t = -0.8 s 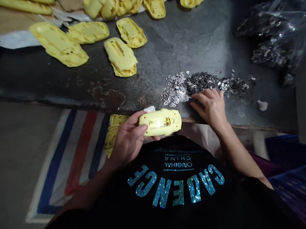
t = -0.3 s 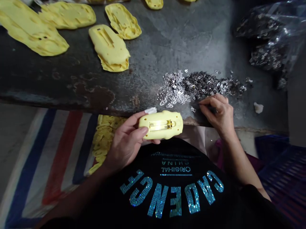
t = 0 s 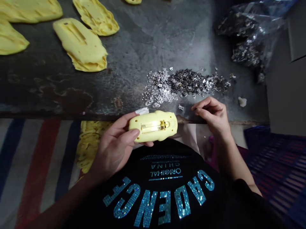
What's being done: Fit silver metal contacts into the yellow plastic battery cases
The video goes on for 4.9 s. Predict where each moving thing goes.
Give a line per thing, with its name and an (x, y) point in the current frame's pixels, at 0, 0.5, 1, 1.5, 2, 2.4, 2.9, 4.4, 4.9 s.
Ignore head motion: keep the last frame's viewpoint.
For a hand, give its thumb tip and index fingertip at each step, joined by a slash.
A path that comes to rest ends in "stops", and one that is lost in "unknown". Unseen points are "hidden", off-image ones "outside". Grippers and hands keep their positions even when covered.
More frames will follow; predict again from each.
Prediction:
yellow plastic battery case: (153, 126) (159, 130) (161, 130) (165, 129) (169, 135) (169, 135) (173, 134) hidden hidden
small silver metal contact: (194, 109) (195, 111) (196, 113) (198, 114) (183, 125) (179, 128) hidden hidden hidden
yellow plastic battery case: (97, 15) (97, 15) (97, 15) hidden hidden hidden hidden (86, 15) (137, 58)
left hand: (145, 126)/(143, 114) (148, 132)/(149, 117) (152, 131)/(151, 118) (159, 134)/(154, 117) (172, 149)/(163, 124) (173, 151)/(163, 127) (175, 156)/(168, 133) unknown
right hand: (194, 109)/(197, 110) (200, 112)/(196, 112) (196, 110)/(194, 109) (198, 113)/(202, 117) (179, 132)/(187, 130) (177, 132)/(184, 131) (178, 134)/(181, 116) (97, 38)/(97, 21) unknown

